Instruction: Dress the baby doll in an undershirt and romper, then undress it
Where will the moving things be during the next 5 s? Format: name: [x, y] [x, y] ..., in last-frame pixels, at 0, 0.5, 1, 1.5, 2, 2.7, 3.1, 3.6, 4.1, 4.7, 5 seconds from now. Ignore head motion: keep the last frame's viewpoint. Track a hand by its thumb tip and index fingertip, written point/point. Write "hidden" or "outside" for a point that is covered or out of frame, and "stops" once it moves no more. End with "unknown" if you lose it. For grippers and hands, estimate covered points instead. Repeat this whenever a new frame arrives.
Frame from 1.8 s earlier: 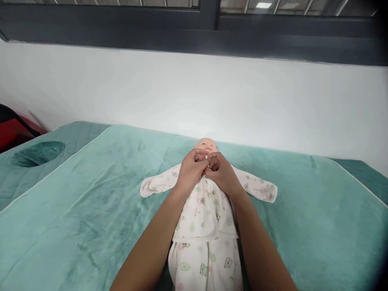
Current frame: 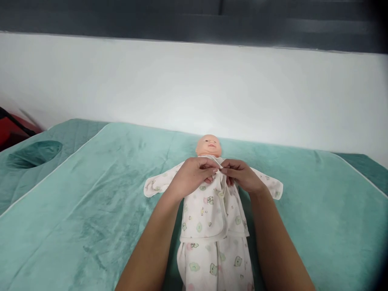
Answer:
left hand: [219, 169]/[221, 173] [219, 167]/[217, 171] [218, 171]/[216, 169] [219, 170]/[215, 166] [220, 205]/[214, 202] [222, 203]/[217, 199] [217, 199]/[218, 195] [218, 196]/[216, 196] [220, 194]/[218, 193] [221, 192]/[214, 193] [220, 191]/[214, 191]
right hand: [221, 169]/[221, 174] [220, 167]/[220, 172] [218, 175]/[222, 169] [219, 171]/[219, 168] [221, 199]/[234, 201] [221, 204]/[223, 202] [222, 196]/[221, 195] [222, 193]/[222, 193] [224, 192]/[224, 192] [223, 190]/[222, 193] [223, 194]/[221, 190]

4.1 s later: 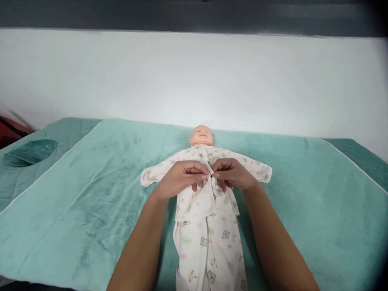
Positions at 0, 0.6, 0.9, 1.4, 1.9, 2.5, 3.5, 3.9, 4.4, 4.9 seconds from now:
left hand: [208, 176]/[208, 176] [209, 174]/[204, 176] [208, 173]/[204, 175] [206, 172]/[205, 174] [206, 174]/[204, 171] [205, 175]/[203, 173] [186, 194]/[183, 191] [171, 208]/[169, 217] [153, 182]/[144, 172] [142, 177]/[139, 166]
right hand: [213, 175]/[214, 176] [212, 172]/[211, 176] [212, 176]/[211, 173] [203, 180]/[210, 170] [206, 180]/[208, 170] [206, 181]/[210, 173] [217, 192]/[223, 193] [234, 222]/[236, 222] [265, 176]/[268, 175] [270, 158]/[268, 158]

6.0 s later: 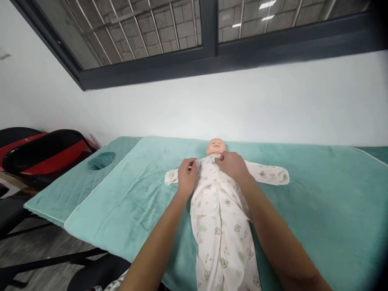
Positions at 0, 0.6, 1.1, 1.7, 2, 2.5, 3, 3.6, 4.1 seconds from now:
left hand: [194, 165]/[196, 161] [216, 156]/[218, 156] [216, 155]/[217, 155] [216, 155]/[218, 155] [217, 155]/[218, 156] [218, 155]/[218, 154] [218, 157]/[217, 152] [217, 154]/[221, 156] [207, 230]/[207, 208]
right hand: [218, 160]/[223, 165] [220, 154]/[219, 159] [219, 153]/[219, 158] [219, 153]/[219, 157] [220, 154]/[220, 157] [220, 160]/[219, 157] [218, 160]/[219, 157] [224, 156]/[224, 155] [231, 250]/[226, 223]

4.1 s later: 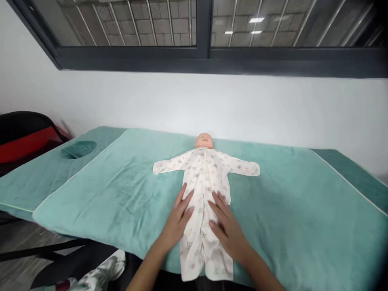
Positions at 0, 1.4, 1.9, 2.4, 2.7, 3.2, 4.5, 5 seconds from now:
white romper with teal prints: [100, 273] [100, 273] [102, 276] [106, 280] [138, 278] [306, 193] [272, 190] [272, 190]
left hand: [192, 209]/[193, 191] [178, 274]/[184, 255] unknown
right hand: [211, 223]/[208, 201] [222, 219]/[221, 203] unknown

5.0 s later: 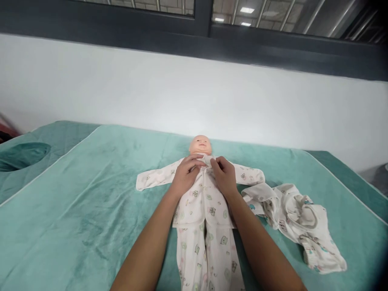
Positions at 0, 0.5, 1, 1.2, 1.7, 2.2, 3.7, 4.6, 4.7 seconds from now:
baby doll: [202, 168] [202, 168] [202, 168] [202, 168] [202, 168] [202, 168] [202, 168] [207, 169] [212, 169]
white printed button-up baby shirt: [204, 190] [204, 190] [205, 190] [206, 189] [206, 188] [206, 189] [176, 187] stops
left hand: [199, 165]/[207, 164] [202, 170]/[208, 170] [204, 169]/[209, 170] [201, 170]/[206, 170] [205, 189]/[208, 185] [205, 185]/[208, 185] [175, 161]/[176, 162] [166, 159]/[170, 160] [163, 160]/[167, 160]
right hand: [213, 158]/[217, 168] [206, 175]/[211, 180] [209, 167]/[212, 173] [212, 166]/[216, 172] [205, 193]/[216, 199] [209, 186]/[212, 190] [236, 184]/[233, 177] [179, 171]/[178, 164] [185, 165]/[184, 159]

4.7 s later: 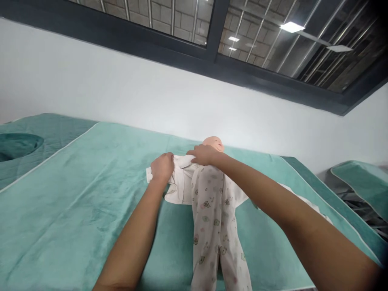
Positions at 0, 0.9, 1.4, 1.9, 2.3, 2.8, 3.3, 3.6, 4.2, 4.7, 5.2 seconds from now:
baby doll: [212, 167] [219, 166] [211, 167] [208, 164] [209, 164] [196, 163] [195, 161] [190, 160] [200, 163] stops
white printed button-up baby shirt: [181, 181] [186, 182] [180, 187] [229, 183] [231, 177] [226, 176] [224, 177] stops
white printed baby pants: [216, 228] [216, 228] [216, 228] [216, 228] [216, 228] [216, 228] [216, 228] [216, 228] [216, 228] [211, 214] [212, 228]
left hand: [172, 156]/[173, 157] [168, 162]/[172, 161] [189, 167]/[185, 157] [181, 169]/[175, 160] [224, 160]/[222, 154] [223, 167]/[224, 161] [220, 159]/[223, 157] [217, 156]/[219, 153] [201, 163]/[196, 161] [192, 183]/[187, 169] [193, 181]/[187, 180]
right hand: [191, 161]/[189, 157] [204, 152]/[201, 148] [191, 158]/[187, 152] [234, 169]/[234, 165] [240, 163]/[236, 163] [244, 163]/[238, 164] [246, 163]/[240, 165] [246, 161]/[241, 164] [249, 166]/[249, 160] [221, 178]/[220, 164] [222, 178]/[225, 180]

